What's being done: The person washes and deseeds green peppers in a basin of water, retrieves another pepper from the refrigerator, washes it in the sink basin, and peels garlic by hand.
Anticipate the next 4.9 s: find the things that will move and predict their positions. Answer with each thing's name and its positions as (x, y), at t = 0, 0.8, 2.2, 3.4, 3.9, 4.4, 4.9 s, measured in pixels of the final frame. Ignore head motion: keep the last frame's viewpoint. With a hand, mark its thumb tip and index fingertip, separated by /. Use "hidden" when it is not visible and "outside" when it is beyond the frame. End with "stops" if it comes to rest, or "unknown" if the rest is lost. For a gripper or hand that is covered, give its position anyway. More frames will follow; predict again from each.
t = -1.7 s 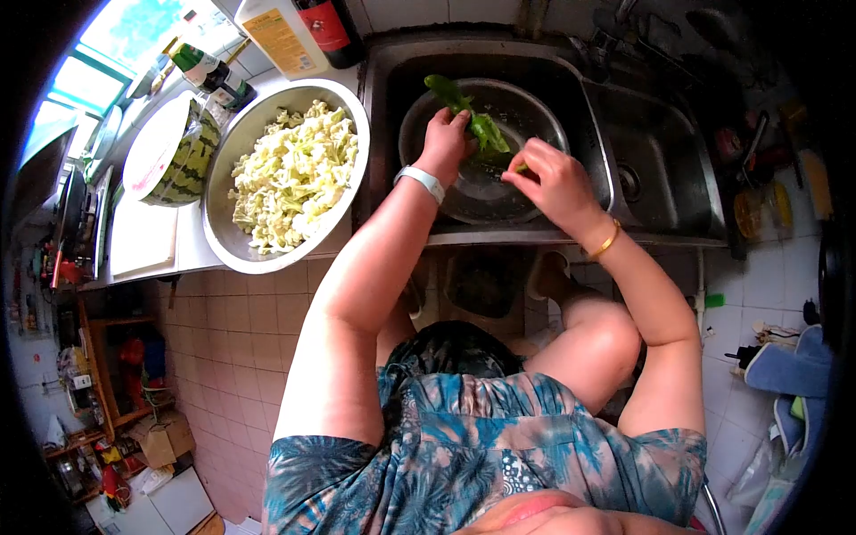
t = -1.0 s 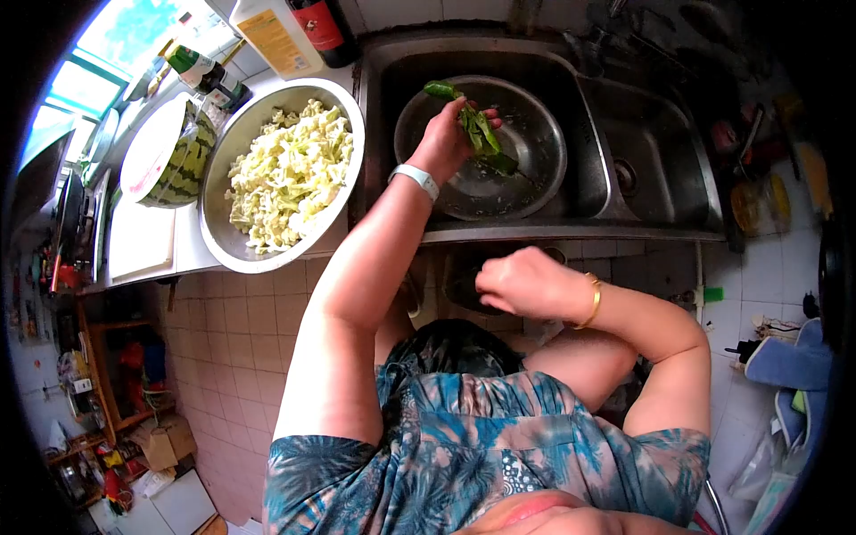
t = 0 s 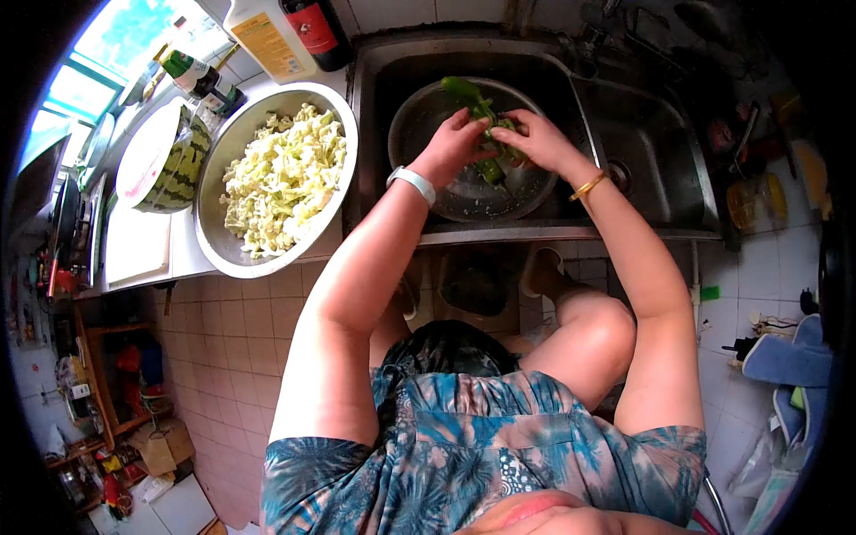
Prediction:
long green pepper: (486, 126) (479, 129) (488, 127) (479, 142) (472, 134) stops
left hand: (483, 121)/(486, 112) (470, 138)/(459, 128) (474, 122)/(470, 118) (463, 152)/(467, 145) (467, 142)/(460, 118) (479, 145)/(463, 125) (479, 142)/(463, 120)
right hand: (501, 130)/(503, 122) (497, 148)/(504, 138) (509, 131)/(496, 110) (481, 120)/(470, 111) (477, 131)/(472, 121) (489, 111)/(489, 113) (506, 201)/(500, 197)

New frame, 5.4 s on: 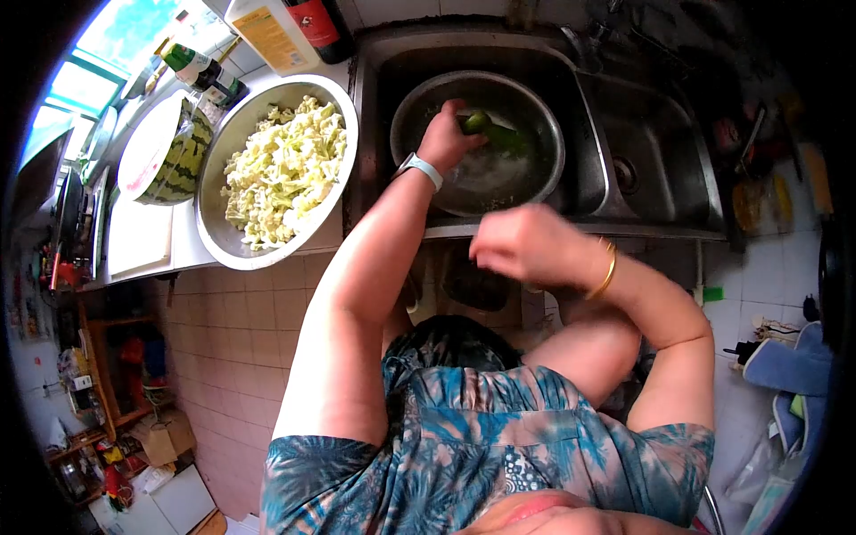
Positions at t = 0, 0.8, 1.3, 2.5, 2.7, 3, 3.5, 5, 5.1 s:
long green pepper: (484, 128) (484, 125) (472, 122) (478, 137) (475, 135) (474, 123) (486, 110) stops
left hand: (483, 141)/(459, 101) (491, 136)/(483, 130) (476, 131)/(467, 134) (472, 112)/(501, 111) (470, 112)/(494, 109) (462, 101)/(484, 94) (476, 106)/(476, 102) (477, 109)/(473, 110) (477, 109)/(474, 110)
right hand: (493, 254)/(486, 244) (487, 118)/(492, 113) (471, 122)/(484, 116) (508, 296)/(504, 276) (504, 303)/(494, 277) (483, 131)/(497, 119) (495, 111)/(496, 105) (490, 116)/(490, 96) (495, 117)/(491, 97)

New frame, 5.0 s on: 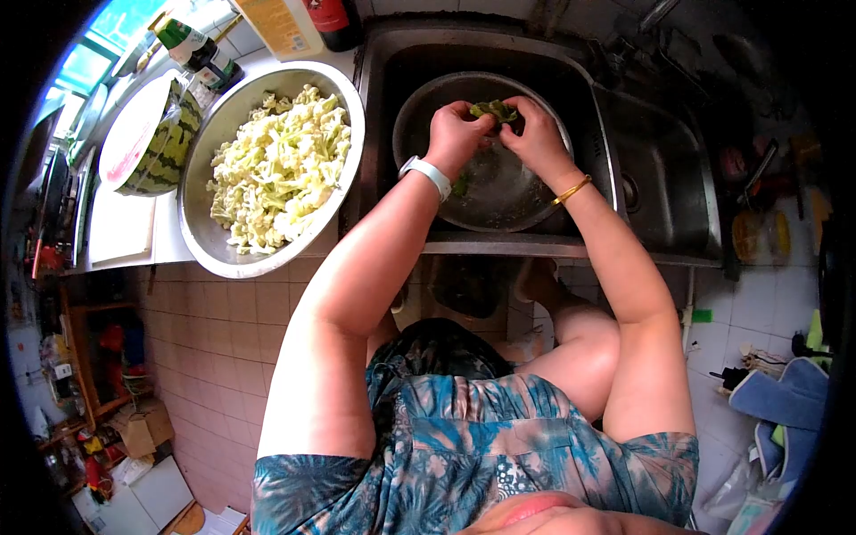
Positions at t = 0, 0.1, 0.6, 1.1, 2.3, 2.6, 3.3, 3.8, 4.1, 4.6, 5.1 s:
long green pepper: (495, 114) (497, 117) (506, 129) (528, 121) (519, 115) (518, 114) (504, 105) (510, 105) (532, 126) (548, 136) (541, 135)
left hand: (492, 116)/(487, 117) (492, 116)/(488, 116) (493, 117)/(493, 118) (518, 142)/(500, 118) (506, 135)/(502, 109) (508, 135)/(499, 114) (501, 126)/(495, 101) (509, 120)/(501, 105) (533, 145)/(518, 115) (541, 150)/(541, 133) (540, 148)/(534, 127)
right hand: (505, 125)/(507, 103) (510, 127)/(507, 105) (522, 129)/(507, 114) (533, 122)/(518, 110) (534, 98)/(532, 103) (541, 93)/(538, 97) (512, 317)/(502, 306) (508, 219)/(508, 206) (539, 130)/(538, 122) (562, 146)/(556, 136) (552, 153)/(538, 148)

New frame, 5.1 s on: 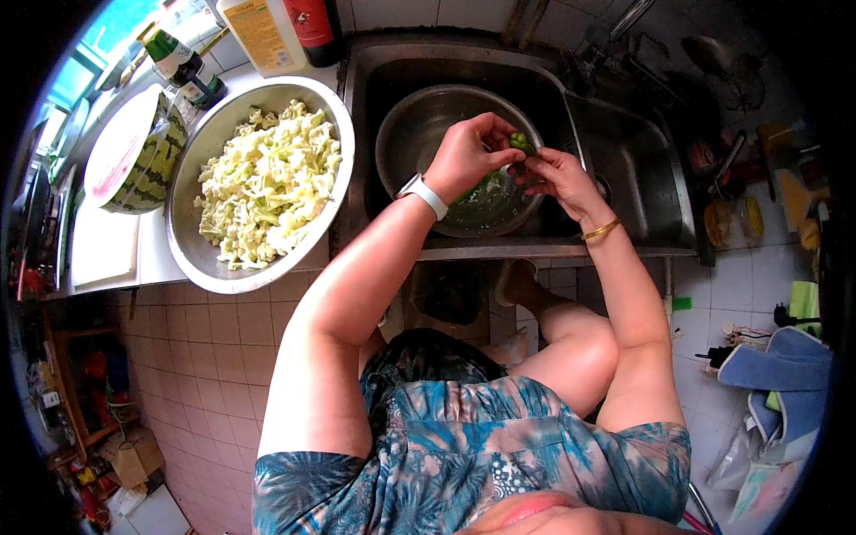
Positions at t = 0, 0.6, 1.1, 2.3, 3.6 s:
long green pepper: (519, 143) (471, 334) hidden hidden hidden
split green pepper piece: (481, 191) (481, 191) (477, 204) (481, 166) (482, 196)
left hand: (519, 155)/(513, 136) (469, 115)/(462, 109) (444, 150)/(438, 149) (466, 181)/(458, 163) (428, 179)/(443, 161)
right hand: (530, 160)/(516, 155) (489, 326)/(486, 318) (492, 199)/(481, 189) (480, 149)/(482, 153) (523, 218)/(529, 219)

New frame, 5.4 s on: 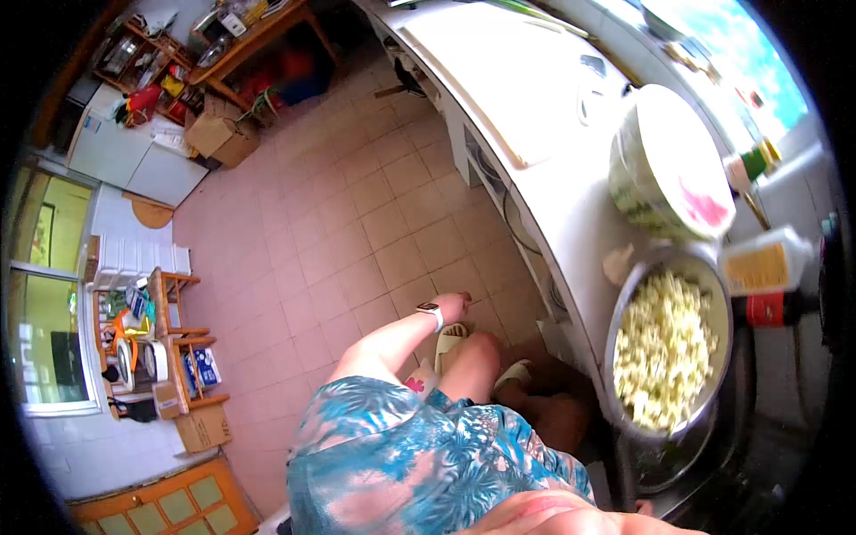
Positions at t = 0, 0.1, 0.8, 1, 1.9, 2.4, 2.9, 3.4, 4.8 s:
white upper refrigerator door: (110, 144) (110, 144) (110, 144) (110, 144) (110, 144) (110, 144) (110, 144) (110, 144) (87, 168)
left hand: (466, 308)/(467, 303) (462, 303)/(464, 298) (326, 412)/(324, 405) (292, 405)/(293, 404) (219, 337)/(225, 346) (136, 264)/(140, 264) (137, 239)/(142, 241) (125, 244)/(128, 246) (126, 259)/(130, 261)
right hand: (630, 512)/(627, 508) (624, 517)/(625, 509) (586, 348)/(582, 356) (502, 280)/(505, 291) (224, 161)/(229, 164) (217, 155)/(219, 158) (155, 176)/(159, 175) (113, 178)/(114, 178) (108, 201)/(110, 199)

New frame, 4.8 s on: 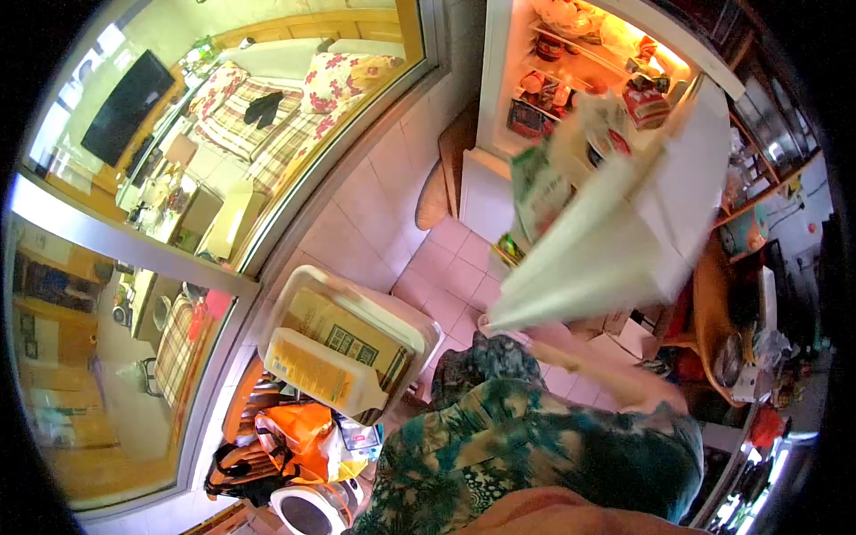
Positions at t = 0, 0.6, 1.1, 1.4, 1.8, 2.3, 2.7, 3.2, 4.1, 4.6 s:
white upper refrigerator door: (629, 227) (716, 254) (714, 213) stops
left hand: (413, 411)/(413, 411) (471, 369)/(469, 368) (572, 96)/(569, 71) (575, 31)/(568, 3) (570, 44)/(570, 40) (559, 49)/(561, 42) (562, 53)/(564, 45) (571, 41)/(574, 26) (559, 43)/(566, 29) (560, 36)/(567, 25)
right hand: (524, 353)/(525, 344) (656, 378)/(656, 380) (646, 366)/(642, 368) (638, 316)/(629, 315) (596, 100)/(590, 95) (578, 19)/(582, 10) (584, 13)/(588, 9) (584, 45)/(586, 42) (601, 31)/(600, 27) (572, 17)/(567, 17)

